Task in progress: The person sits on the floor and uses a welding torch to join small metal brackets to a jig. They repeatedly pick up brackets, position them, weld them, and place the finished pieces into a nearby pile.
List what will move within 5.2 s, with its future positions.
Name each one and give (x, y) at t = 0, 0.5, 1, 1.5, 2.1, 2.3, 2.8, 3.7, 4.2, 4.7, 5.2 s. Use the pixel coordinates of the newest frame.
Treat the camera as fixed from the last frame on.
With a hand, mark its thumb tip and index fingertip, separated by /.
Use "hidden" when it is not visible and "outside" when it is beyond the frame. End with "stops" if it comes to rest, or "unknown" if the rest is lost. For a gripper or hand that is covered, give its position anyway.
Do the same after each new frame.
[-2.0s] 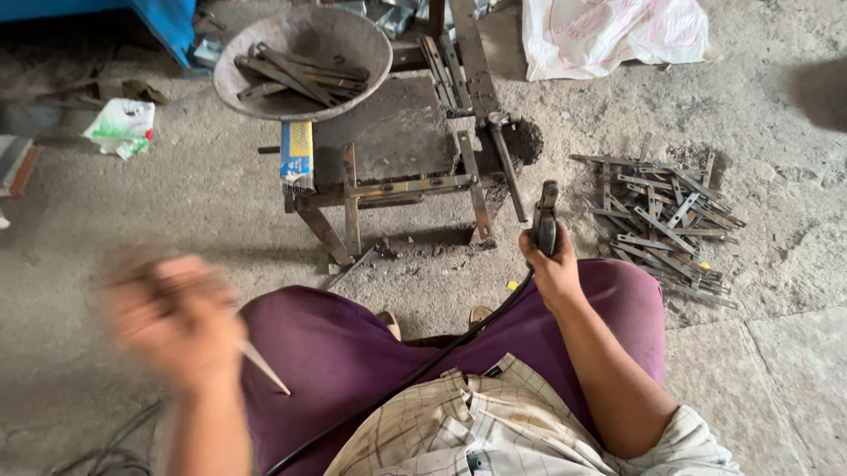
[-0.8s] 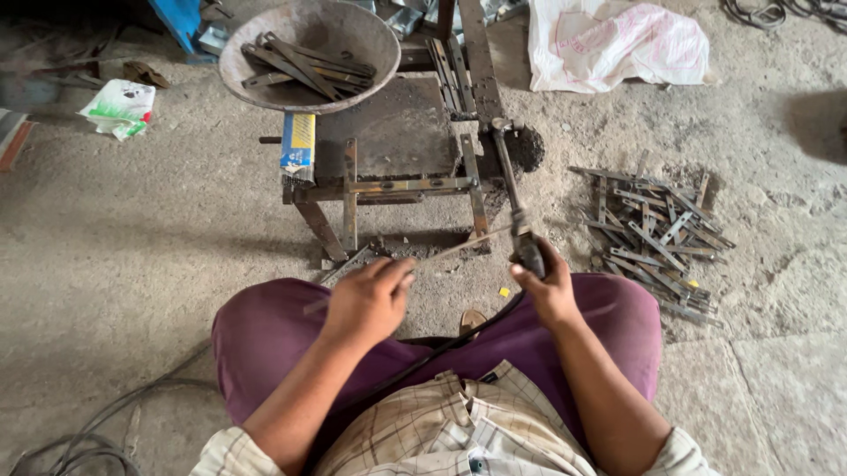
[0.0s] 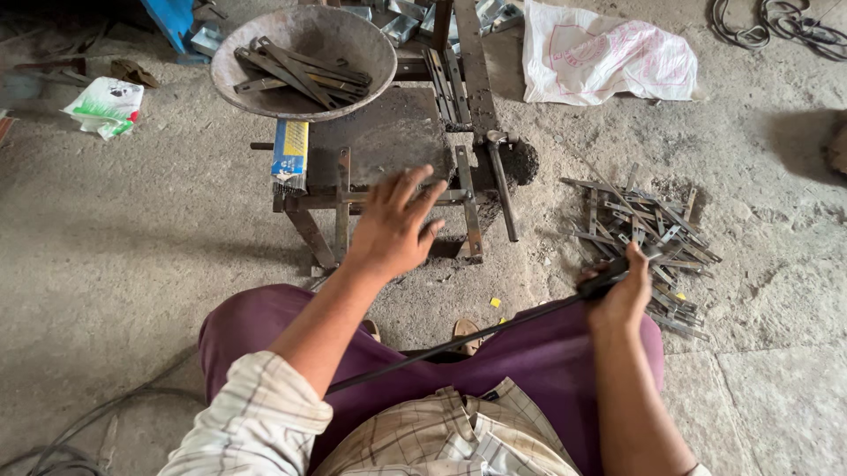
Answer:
black welding electrode holder: (622, 264) (599, 269) (601, 265) (600, 264) (655, 241) (561, 234) (295, 317) (287, 295) (332, 272) (299, 309) (309, 306)
thin welding rod: (504, 221) (559, 220) (559, 224) (560, 219) (468, 225) (425, 228) (270, 238) (267, 223) (271, 230) (275, 237) (283, 234)
left hand: (445, 222)/(442, 182) (417, 252)/(417, 200) (409, 239)/(416, 197) (418, 241)/(415, 197) (410, 240)/(413, 196) (415, 239)/(417, 196) (427, 231)/(427, 192) (427, 225)/(423, 190) (433, 221)/(426, 204) (435, 217)/(425, 182) (428, 219)/(429, 187)
right hand: (631, 253)/(626, 262) (590, 245)/(595, 251) (583, 247)/(594, 251) (598, 238)/(597, 250) (612, 234)/(656, 231) (518, 266)/(576, 209) (308, 361)/(280, 298) (305, 339)/(284, 263) (343, 315)/(335, 241) (324, 349)/(292, 288) (330, 347)/(310, 282)

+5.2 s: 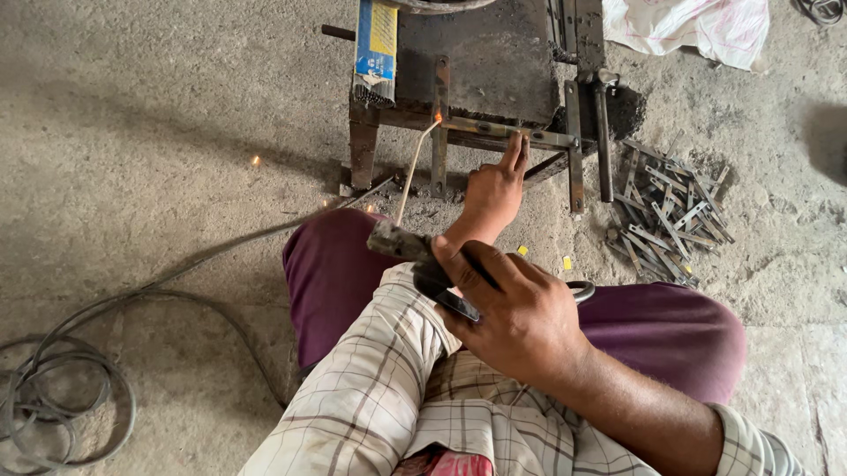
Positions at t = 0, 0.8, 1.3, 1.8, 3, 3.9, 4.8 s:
black welding electrode holder: (429, 264) (439, 267) (435, 265) (429, 267) (427, 266) (652, 183) (659, 236)
thin welding rod: (412, 168) (416, 173) (411, 181) (405, 186) (404, 184) hidden (667, 148)
H-shaped metal bracket: (503, 132) (503, 132) (503, 132) (503, 132) (503, 132) (503, 132) (473, 150)
left hand: (507, 172)/(522, 137) (505, 174)/(517, 135) (501, 185)/(510, 142) (499, 187)/(510, 146) (499, 185)/(512, 133) (501, 182)/(510, 144) (465, 149)/(464, 150)
right hand: (438, 313)/(445, 239) (450, 309)/(455, 241) (447, 307)/(445, 243) (447, 310)/(439, 243) (448, 311)/(436, 239) (596, 203)/(668, 154) (670, 216)/(669, 218)

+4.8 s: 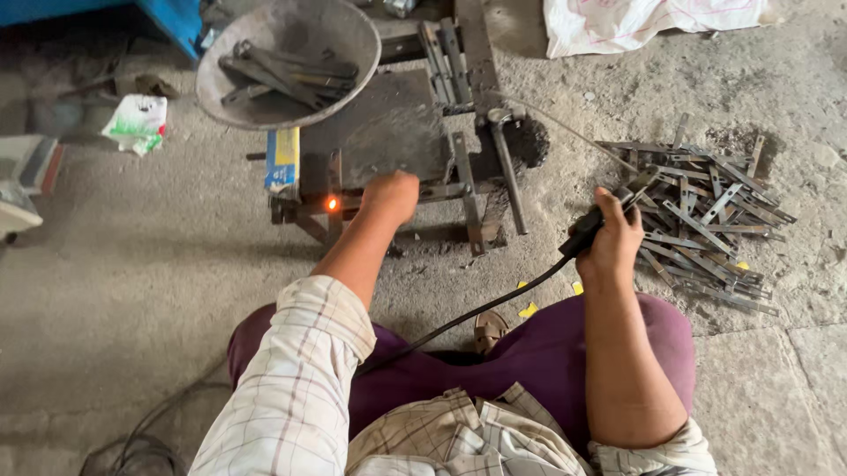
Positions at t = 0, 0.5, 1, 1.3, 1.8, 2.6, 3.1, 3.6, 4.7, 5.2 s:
black welding electrode holder: (602, 218) (582, 213) (532, 232) (528, 232) (521, 234) (523, 235) (524, 232) (526, 232) (538, 228) (517, 235)
thin welding rod: (569, 130) (531, 154) (462, 183) (464, 185) (457, 189) (465, 192) (460, 186) (462, 186) (470, 180) (456, 193)
H-shaped metal bracket: (397, 196) (370, 131) (366, 138) (365, 139) (380, 146) (380, 147) (377, 146) (374, 145) (347, 151) (365, 145)
left hand: (402, 194)/(406, 195) (385, 145)/(384, 138) (376, 149)/(375, 140) (378, 148)/(377, 137) (386, 146)/(385, 138) (387, 145)/(386, 134) (386, 145)/(385, 136) (387, 144)/(385, 134) (363, 166)/(357, 171) (380, 163)/(377, 164)
right hand: (602, 194)/(608, 195) (552, 225)/(578, 207) (505, 255)/(543, 201) (504, 259)/(538, 204) (497, 259)/(527, 207) (499, 262)/(527, 208) (502, 260)/(528, 208) (503, 258)/(531, 207) (511, 248)/(544, 205) (497, 261)/(523, 209)

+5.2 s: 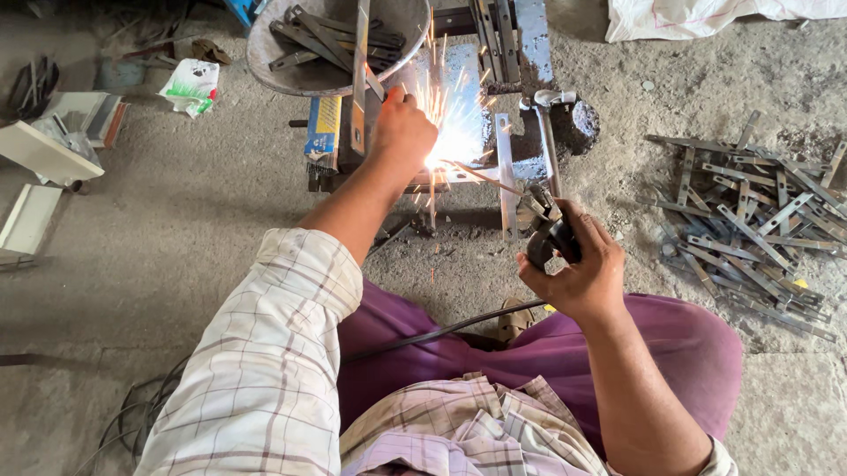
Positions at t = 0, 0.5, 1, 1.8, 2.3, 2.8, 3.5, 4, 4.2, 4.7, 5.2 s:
black welding electrode holder: (549, 227) (549, 226) (552, 226) (549, 227) (715, 228) (699, 407) (756, 422) hidden hidden hidden hidden
thin welding rod: (486, 177) (487, 178) (492, 180) (489, 180) (747, 132) hidden hidden hidden hidden hidden hidden
H-shaped metal bracket: (400, 122) (401, 122) (403, 122) (404, 121) (382, 117) (458, 175) (714, 200) hidden hidden hidden hidden
left hand: (414, 141)/(411, 142) (420, 134)/(416, 134) (426, 132)/(429, 128) (425, 134)/(418, 133) (415, 138)/(405, 135) (466, 197)/(493, 195) (484, 225)/(487, 213) (489, 280)/(505, 260) (496, 280)/(517, 257) (521, 261)/(536, 233) (503, 244)/(511, 239)
right hand: (525, 254)/(559, 199) (522, 253)/(556, 201) (525, 253)/(556, 201) (523, 254)/(556, 199) (744, 209)/(731, 205) (712, 394)/(662, 383) (786, 391)/(772, 398) (580, 153)/(590, 155) (449, 133)/(461, 123) (351, 94)/(346, 48) (366, 63)/(355, 25)

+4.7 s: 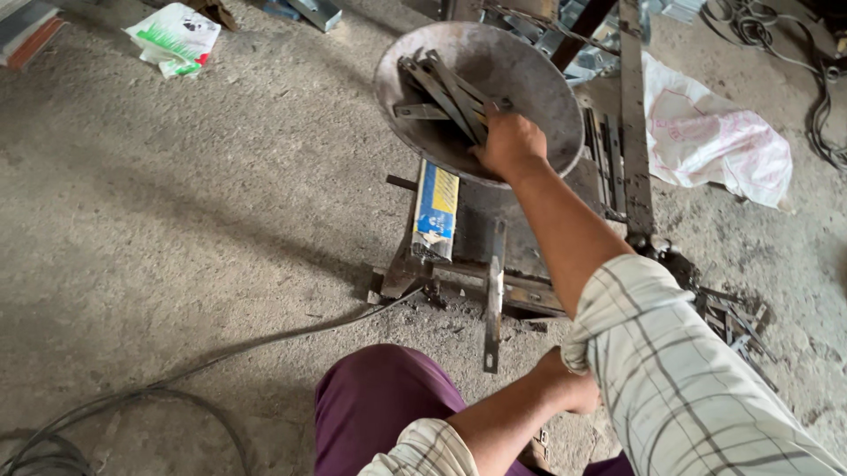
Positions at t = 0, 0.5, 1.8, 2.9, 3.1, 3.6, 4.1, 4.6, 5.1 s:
flat metal strip with holes: (457, 95) (472, 93) (545, 270) (492, 260) stops
flat metal strip with holes: (466, 95) (481, 97) (676, 339) (676, 318) (666, 322) (658, 335) (650, 326) stops
left hand: (601, 391)/(611, 363) (609, 380)/(603, 370) (528, 311)/(513, 291) (487, 286)/(476, 253) stops
right hand: (474, 155)/(489, 107) (514, 137)/(517, 94) (664, 365)/(655, 344) (663, 346)/(650, 332) (655, 346)/(644, 333) (646, 346)/(644, 326) (638, 346)/(636, 327) stops

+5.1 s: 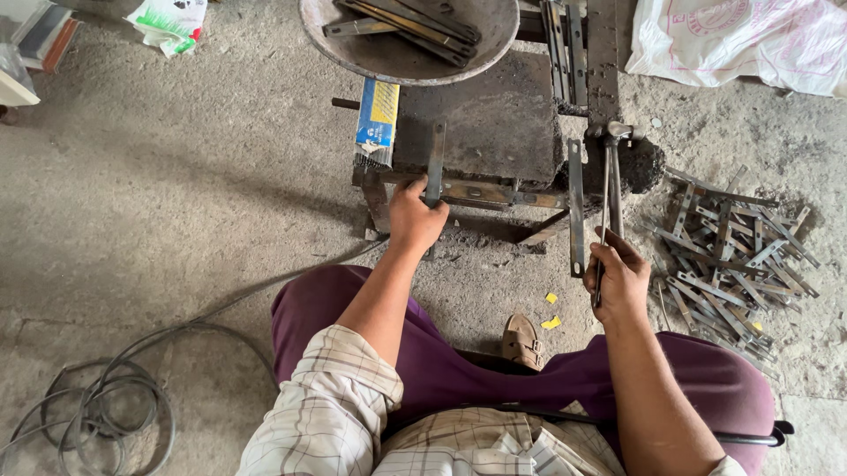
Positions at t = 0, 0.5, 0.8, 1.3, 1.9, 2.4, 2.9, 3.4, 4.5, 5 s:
flat metal strip with holes: (603, 222) (627, 209) (593, 204) (574, 196) (580, 194) (592, 204) (597, 207) (624, 209) stops
narrow metal crossbar strip: (555, 53) (555, 53) (555, 53) (555, 53) (555, 53) (555, 53) (555, 53) (555, 53) (541, 78) (531, 78)
left hand: (439, 205)/(425, 177) (431, 178)/(403, 162) (415, 170)/(392, 158) (412, 170)/(398, 157) (417, 173)/(402, 160) (403, 172)/(392, 161) (403, 178)/(389, 167) (435, 146)/(428, 132) (556, 121)/(542, 107) (544, 123)/(534, 115)
right hand: (594, 247)/(596, 230) (619, 232)/(623, 222) (584, 222)/(593, 209) (558, 219)/(575, 202) (559, 220)/(573, 205) (556, 267)/(579, 283) (559, 272)/(579, 279) (627, 231)/(634, 234) (602, 229)/(601, 228) (605, 227)/(602, 226)

